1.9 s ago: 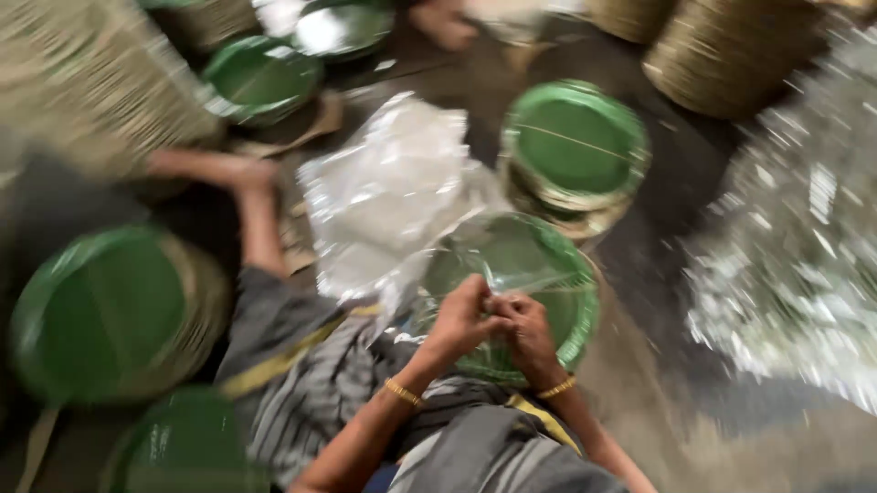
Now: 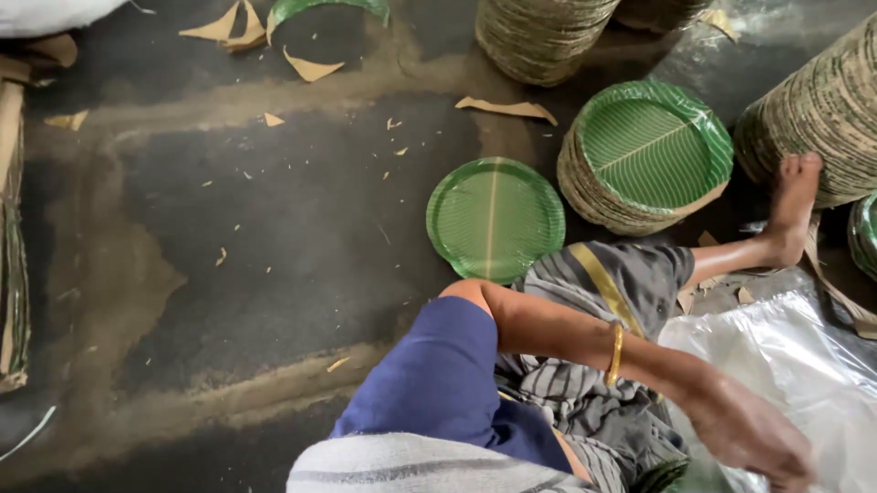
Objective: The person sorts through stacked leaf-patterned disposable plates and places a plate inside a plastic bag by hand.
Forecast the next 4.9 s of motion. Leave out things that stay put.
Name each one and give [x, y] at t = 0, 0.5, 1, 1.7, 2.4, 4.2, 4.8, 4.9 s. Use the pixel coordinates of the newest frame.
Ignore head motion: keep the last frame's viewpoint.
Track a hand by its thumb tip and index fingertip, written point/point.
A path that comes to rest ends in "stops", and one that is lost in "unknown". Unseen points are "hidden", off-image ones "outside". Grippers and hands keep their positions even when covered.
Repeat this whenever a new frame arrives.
left hand: [777, 446]/[754, 440] outside [762, 396]/[817, 416] [730, 429]/[722, 417] [727, 435]/[718, 428] outside [678, 177]/[683, 167] [637, 165]/[641, 162]

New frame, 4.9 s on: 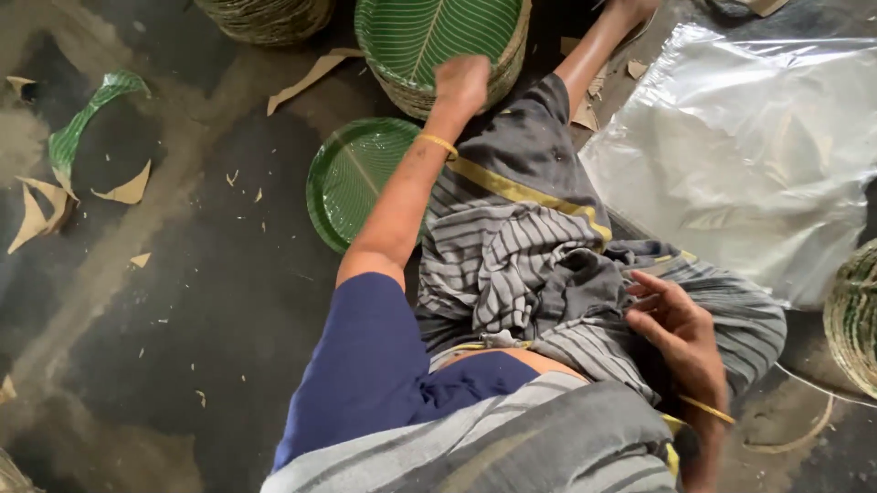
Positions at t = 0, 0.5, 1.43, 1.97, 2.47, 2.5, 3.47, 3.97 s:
single glossy green plate: [359, 178] [359, 178] [359, 178] [359, 178] [391, 175] [388, 173] [666, 227] [597, 199]
stack of green leaf-patterned plates: [438, 30] [447, 62] [722, 212] [694, 232] [676, 245] [681, 246] [821, 271] [719, 256]
left hand: [473, 78]/[474, 74] [447, 47]/[445, 51] [712, 235]/[739, 214] [454, 227]/[460, 204] [389, 218]/[393, 210] [384, 214]/[386, 207] [709, 316]/[719, 308] [588, 230]/[611, 214]
right hand: [632, 317]/[634, 276] [684, 427]/[619, 438] [746, 269]/[822, 241] unknown

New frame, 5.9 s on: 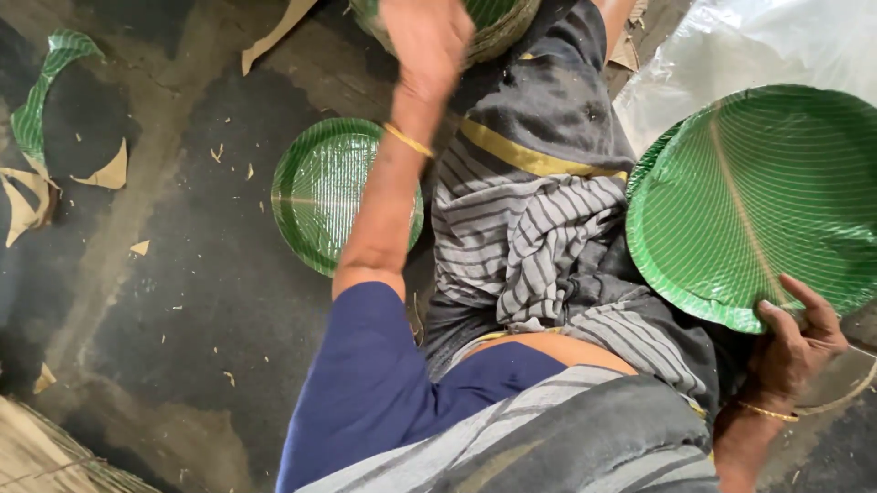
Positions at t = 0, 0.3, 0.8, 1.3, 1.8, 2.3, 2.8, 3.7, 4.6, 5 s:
stack of green leaf-patterned plates: [761, 208] [740, 223] [761, 224] [756, 229] [764, 245] [745, 214] [728, 235] [705, 191] [700, 201] [695, 202]
right hand: [764, 311]/[789, 286] [807, 317]/[824, 299] [818, 346]/[862, 339] [822, 355]/[842, 334] [828, 349]/[838, 322] [802, 317]/[804, 297] [800, 344]/[781, 302] [674, 259]/[719, 210] [695, 236]/[718, 200] [697, 242]/[714, 205]

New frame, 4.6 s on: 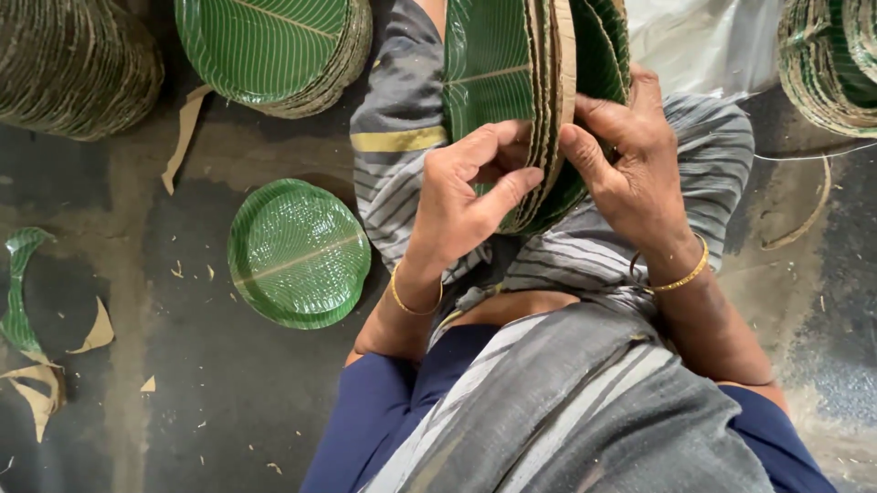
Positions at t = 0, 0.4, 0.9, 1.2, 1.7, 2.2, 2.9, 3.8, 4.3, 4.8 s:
stack of green leaf-patterned plates: [541, 103] [541, 105] [541, 109] [529, 109] [531, 108] [546, 105] [755, 143] [735, 161] [773, 150] [771, 147]
left hand: [532, 173]/[535, 132] [526, 175]/[536, 139] [427, 171]/[403, 116] [518, 184]/[494, 116] [530, 183]/[523, 123] [416, 182]/[383, 107] [588, 175]/[578, 65] [647, 132]/[645, 121] [668, 99]/[665, 104] [652, 61]/[655, 49]
right hand: [555, 135]/[560, 94] [559, 139]/[558, 100] [562, 174]/[572, 120] [519, 211]/[546, 119] [532, 203]/[551, 139] [567, 171]/[578, 136] [771, 191]/[818, 119] [776, 213]/[791, 202] [685, 133]/[762, 83] [669, 137]/[721, 87]

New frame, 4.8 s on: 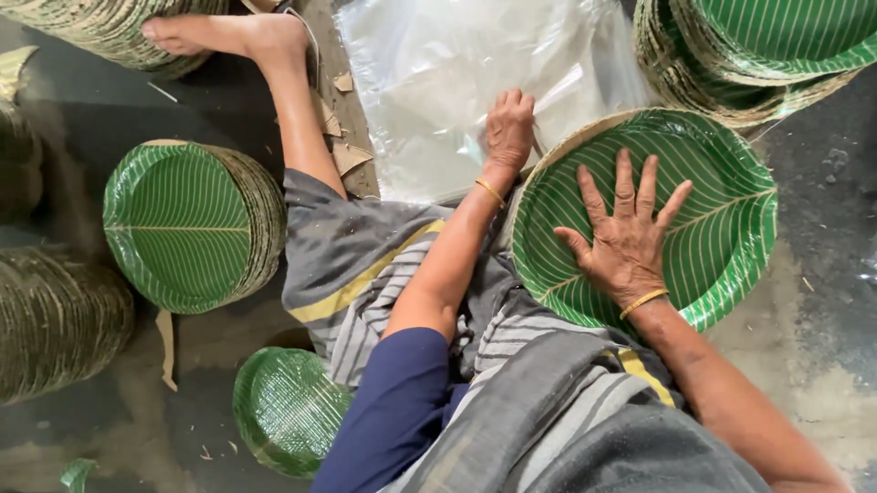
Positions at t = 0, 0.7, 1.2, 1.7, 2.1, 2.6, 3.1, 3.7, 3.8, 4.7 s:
stack of green leaf-patterned plates: [644, 222] [651, 218] [626, 182] stops
clear plastic bag: [480, 89] [483, 99] [504, 172] [521, 216] [529, 258] [515, 267] [557, 279] [559, 212] [558, 212] [540, 182]
left hand: [532, 118]/[529, 109] [438, 83]/[453, 91] [524, 186]/[538, 180] [604, 267]/[598, 253] [581, 207]/[591, 209] [628, 282]/[618, 276] [652, 225]/[641, 183] [602, 244]/[588, 222] [606, 247]/[592, 224] [411, 125]/[411, 136]
right hand: [553, 230]/[580, 167] [551, 228]/[575, 165] [631, 208]/[602, 173] [647, 212]/[646, 211] [614, 236]/[613, 246] [607, 218]/[604, 239] [620, 223]/[609, 226] [620, 220]/[623, 221] [623, 218]/[627, 219] [648, 211]/[656, 227]

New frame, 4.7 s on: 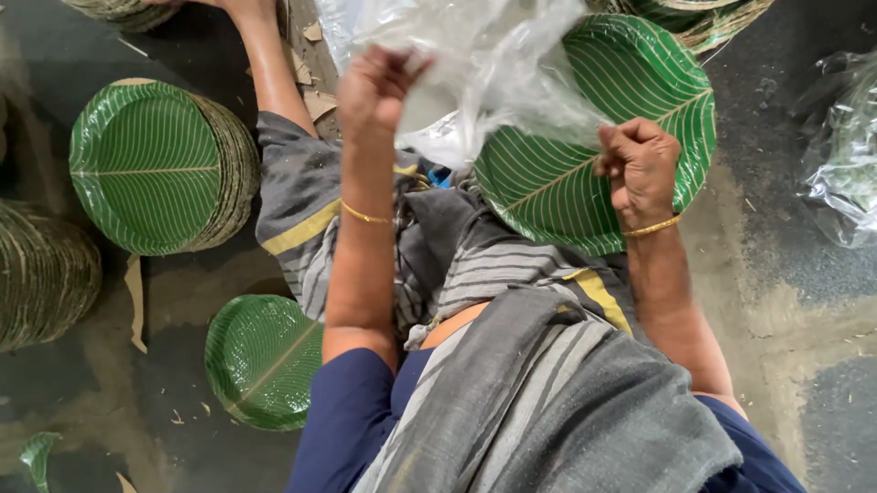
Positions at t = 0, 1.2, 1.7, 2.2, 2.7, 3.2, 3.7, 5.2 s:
stack of green leaf-patterned plates: [596, 134] [596, 134] [596, 134] [596, 134] [569, 151] [577, 135] [554, 173] [563, 155]
clear plastic bag: [500, 75] [290, 155] [423, 47] outside outside outside [579, 38] [568, 163]
left hand: [382, 49]/[382, 59] [206, 86]/[186, 50] [324, 67]/[321, 54] outside [426, 39]/outside [443, 69]/[444, 80] [477, 110]/[452, 103] [437, 250]/[440, 242]
right hand: [605, 126]/[613, 141] [314, 112]/[316, 87] [548, 12]/outside outside [639, 56]/[640, 27] [694, 64]/[684, 50] [671, 112]/[665, 42] outside

